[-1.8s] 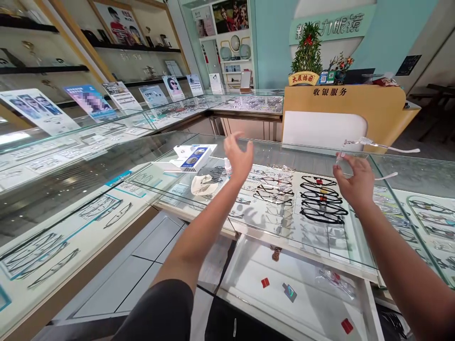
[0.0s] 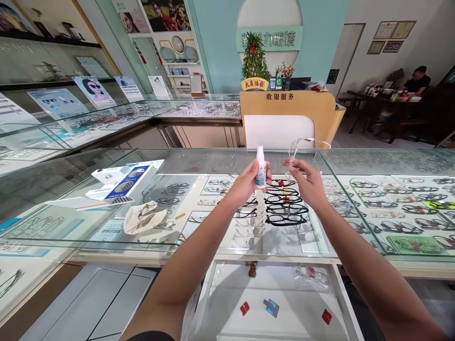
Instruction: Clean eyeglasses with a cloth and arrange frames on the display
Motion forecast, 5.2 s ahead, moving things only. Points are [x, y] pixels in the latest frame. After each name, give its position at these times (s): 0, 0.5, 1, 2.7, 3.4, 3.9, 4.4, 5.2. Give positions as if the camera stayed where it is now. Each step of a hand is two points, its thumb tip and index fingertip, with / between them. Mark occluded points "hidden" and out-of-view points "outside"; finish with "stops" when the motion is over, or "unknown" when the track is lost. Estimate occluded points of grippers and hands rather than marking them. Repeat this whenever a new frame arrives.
clear-framed eyeglasses: [294, 157] [282, 166] [269, 172] [289, 164] [295, 161] stops
small white spray bottle: [261, 169] [246, 173] [259, 182] hidden [194, 166] stops
beige cleaning cloth: [144, 218] [144, 218] [144, 218] [144, 218] [144, 218] [145, 218] [135, 213] [240, 176]
left hand: [261, 160]/[268, 166] [237, 147]/[249, 182] [263, 166]/[260, 194] unknown
right hand: [290, 167]/[285, 167] [282, 174]/[276, 176] [273, 183]/[264, 190] [293, 164]/[283, 167] [298, 162]/[287, 164] [295, 166]/[288, 169] stops

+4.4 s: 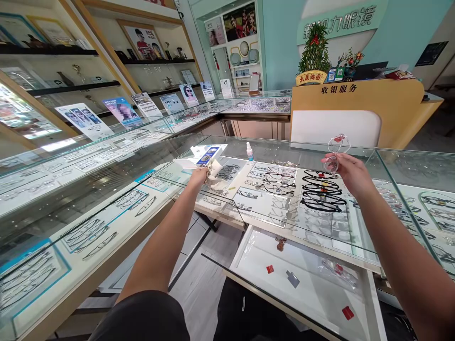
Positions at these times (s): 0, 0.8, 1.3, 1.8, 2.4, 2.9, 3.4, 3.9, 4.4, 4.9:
clear-framed eyeglasses: [336, 153] [337, 151] [343, 145] [328, 152] [329, 149] [326, 151] [324, 150] [319, 152] stops
beige cleaning cloth: [211, 173] [296, 149] [321, 147] [323, 150] [326, 142] [324, 148] [323, 149] [320, 148] [316, 158] [313, 159]
left hand: [213, 165]/[211, 169] [295, 130]/[286, 137] [316, 135]/[306, 138] [318, 141]/[309, 146] [319, 139]/[318, 154] [330, 151]/[322, 145] [331, 153]/[328, 155] [326, 141]/[320, 157] [327, 156]/[324, 151] [321, 140]/[316, 157]
right hand: [336, 155]/[328, 158] [338, 152]/[328, 156] [344, 147]/[331, 151] [329, 154]/[318, 158] [327, 152]/[318, 162] [326, 156]/[317, 164] [325, 160]/[315, 167] [318, 161]/[306, 170] [326, 157]/[315, 168] [323, 159]/[312, 170]

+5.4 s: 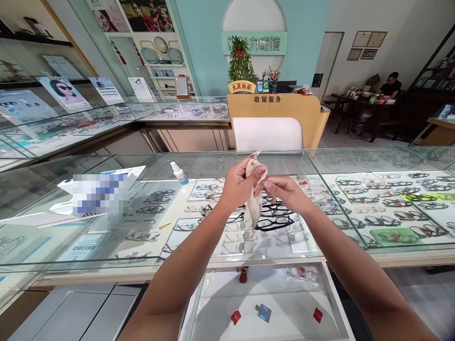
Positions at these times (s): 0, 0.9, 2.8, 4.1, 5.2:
clear-framed eyeglasses: [259, 172] [261, 171] [279, 160] [280, 160] [278, 164]
beige cleaning cloth: [253, 193] [255, 193] [257, 195] [262, 199] [260, 203]
left hand: [268, 167]/[259, 177] [259, 160]/[259, 175] [266, 163]/[270, 177] [282, 178]/[276, 182] [279, 174]/[268, 188]

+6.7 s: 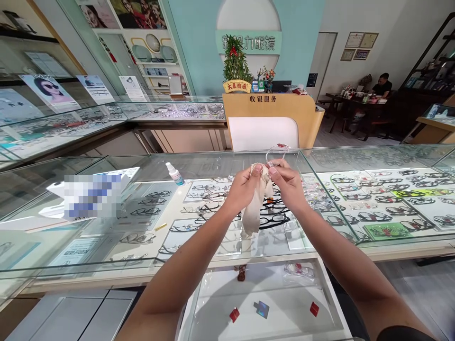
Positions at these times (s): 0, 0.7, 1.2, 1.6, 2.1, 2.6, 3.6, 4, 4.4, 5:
clear-framed eyeglasses: [273, 165] [272, 159] [262, 172] [255, 128] [250, 93] [259, 91] [256, 89] stops
beige cleaning cloth: [255, 200] [244, 171] [245, 174] [219, 133] [209, 106] [211, 110] [211, 110] [210, 111] [205, 108] [209, 111]
left hand: [265, 164]/[262, 182] [265, 175]/[252, 152] [269, 181]/[263, 156] [251, 134]/[228, 107] [244, 104]/[220, 78] [242, 101]/[224, 95] [240, 101]/[220, 95] [239, 101]/[219, 93] [238, 100]/[214, 88] [240, 104]/[217, 91]
right hand: [271, 168]/[265, 182] [281, 162]/[273, 177] [274, 171]/[273, 185] [268, 151]/[283, 126] [265, 109]/[279, 98] [274, 104]/[294, 90] [272, 98]/[286, 86] [270, 101]/[285, 86] [271, 102]/[284, 89] [274, 101]/[287, 86]

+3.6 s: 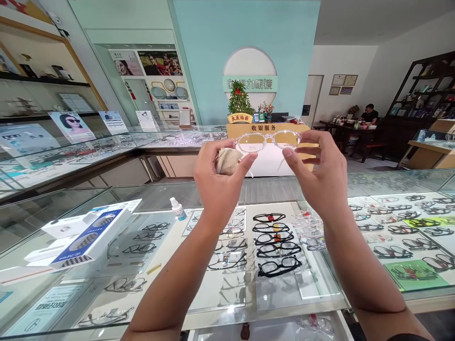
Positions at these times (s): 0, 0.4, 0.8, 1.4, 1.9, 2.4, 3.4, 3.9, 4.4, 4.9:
clear-framed eyeglasses: [269, 142] [268, 143] [266, 141] [269, 142] [268, 142] [264, 144] [257, 139] [253, 141] [258, 146] [258, 145]
left hand: [255, 153]/[236, 147] [254, 153]/[235, 146] [254, 153]/[232, 143] [255, 155]/[235, 146] [254, 155]/[233, 149] [254, 155]/[231, 148] [250, 150]/[229, 143] [246, 151]/[221, 135] [254, 158]/[225, 139] [251, 153]/[229, 136]
right hand: [284, 150]/[295, 138] [282, 153]/[294, 138] [283, 153]/[294, 141] [287, 153]/[297, 139] [286, 153]/[294, 137] [284, 154]/[289, 142] [280, 155]/[280, 135] [276, 154]/[281, 138] [290, 141]/[286, 141] [290, 144]/[292, 140]

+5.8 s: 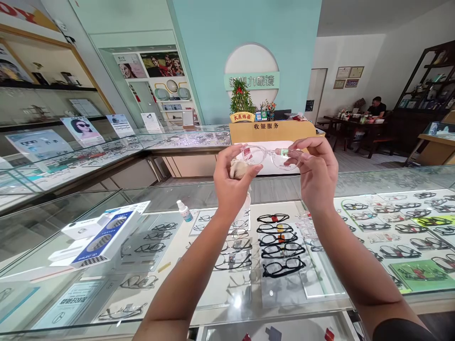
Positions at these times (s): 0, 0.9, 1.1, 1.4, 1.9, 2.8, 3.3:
clear-framed eyeglasses: [268, 155] [266, 165] [269, 167] [277, 158] [262, 159] [345, 225] [350, 249]
beige cleaning cloth: [240, 172] [244, 177] [243, 184] [239, 189] [247, 203] hidden hidden
left hand: [261, 164]/[243, 148] [271, 175]/[252, 151] [272, 178]/[253, 153] [263, 169]/[249, 152] [268, 164]/[258, 181] [342, 234]/[331, 239] [345, 257]/[336, 252]
right hand: [300, 155]/[298, 150] [277, 166]/[276, 168] [276, 168]/[277, 173] [282, 160]/[284, 164] [267, 168]/[263, 168] [405, 233]/[393, 226] [400, 230]/[393, 225]

